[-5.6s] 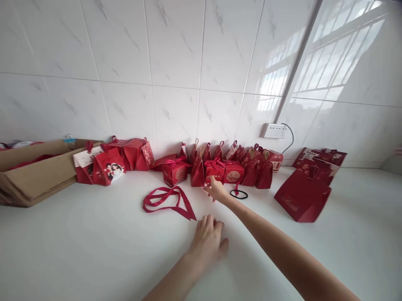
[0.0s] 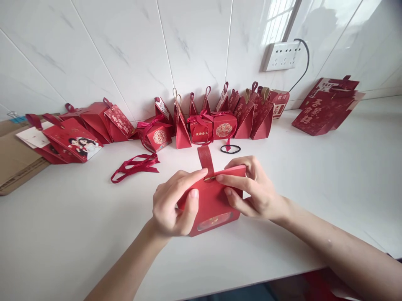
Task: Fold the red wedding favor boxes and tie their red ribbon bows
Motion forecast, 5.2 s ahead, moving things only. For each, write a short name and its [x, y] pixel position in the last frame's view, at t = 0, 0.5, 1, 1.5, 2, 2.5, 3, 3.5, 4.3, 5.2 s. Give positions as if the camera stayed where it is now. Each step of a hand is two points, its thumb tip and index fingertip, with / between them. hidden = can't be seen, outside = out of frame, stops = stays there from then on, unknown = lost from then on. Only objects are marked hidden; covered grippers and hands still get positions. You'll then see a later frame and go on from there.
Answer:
left hand: [193, 188]/[212, 173] [194, 188]/[212, 173] [193, 189]/[211, 173] [193, 189]/[210, 173] [192, 191]/[208, 173] [192, 192]/[204, 174] [191, 191]/[205, 184] [190, 191]/[206, 188] [190, 191]/[207, 183] [188, 192]/[210, 187]
right hand: [228, 187]/[215, 181] [228, 188]/[212, 186] [231, 187]/[218, 190] [229, 187]/[215, 184] [226, 194]/[230, 163] [226, 194]/[228, 167] stops

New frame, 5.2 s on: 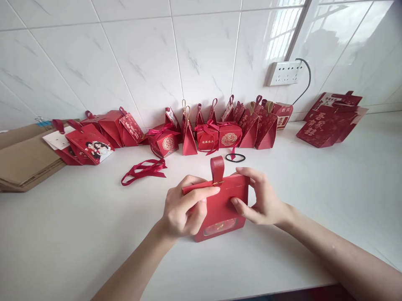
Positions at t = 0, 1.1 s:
red gift box with oval window and strap loop: [220, 207] [227, 178]
left hand: [199, 195]/[220, 192] [191, 189]/[178, 157]
right hand: [234, 199]/[238, 173] [241, 173]/[238, 175]

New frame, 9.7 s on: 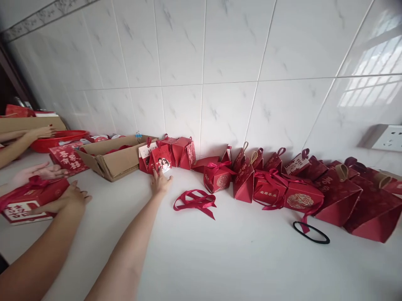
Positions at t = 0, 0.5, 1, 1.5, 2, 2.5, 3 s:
red favor box with cartoon bride and groom: [161, 160] [163, 160] [184, 156] [324, 277] outside outside outside
left hand: [171, 175]/[161, 168] [166, 171]/[162, 167] [178, 182]/[179, 172] [277, 239]/[260, 211] [312, 280]/[302, 273] [332, 296]/[334, 287] outside

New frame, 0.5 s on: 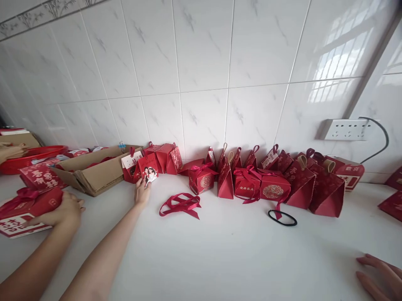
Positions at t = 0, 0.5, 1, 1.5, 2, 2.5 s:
red favor box with cartoon bride and groom: [148, 169] [166, 163] [284, 254] [292, 281] outside outside
left hand: [153, 180]/[148, 176] [160, 189]/[162, 179] [248, 229]/[236, 206] [270, 257]/[266, 253] [280, 266]/[277, 257] [289, 273]/[309, 275]

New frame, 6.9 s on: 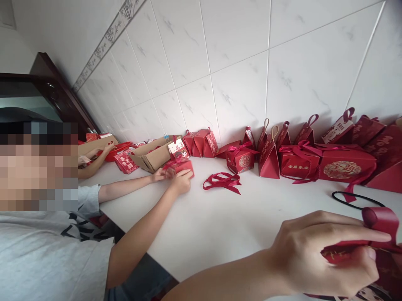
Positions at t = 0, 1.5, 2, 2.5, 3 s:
red favor box with cartoon bride and groom: [367, 269] [371, 271] [385, 281] [398, 283] [398, 284]
left hand: [374, 244]/[387, 234] [376, 248]/[397, 242] [368, 243]/[399, 236] [362, 233]/[392, 234] [355, 232]/[386, 231]

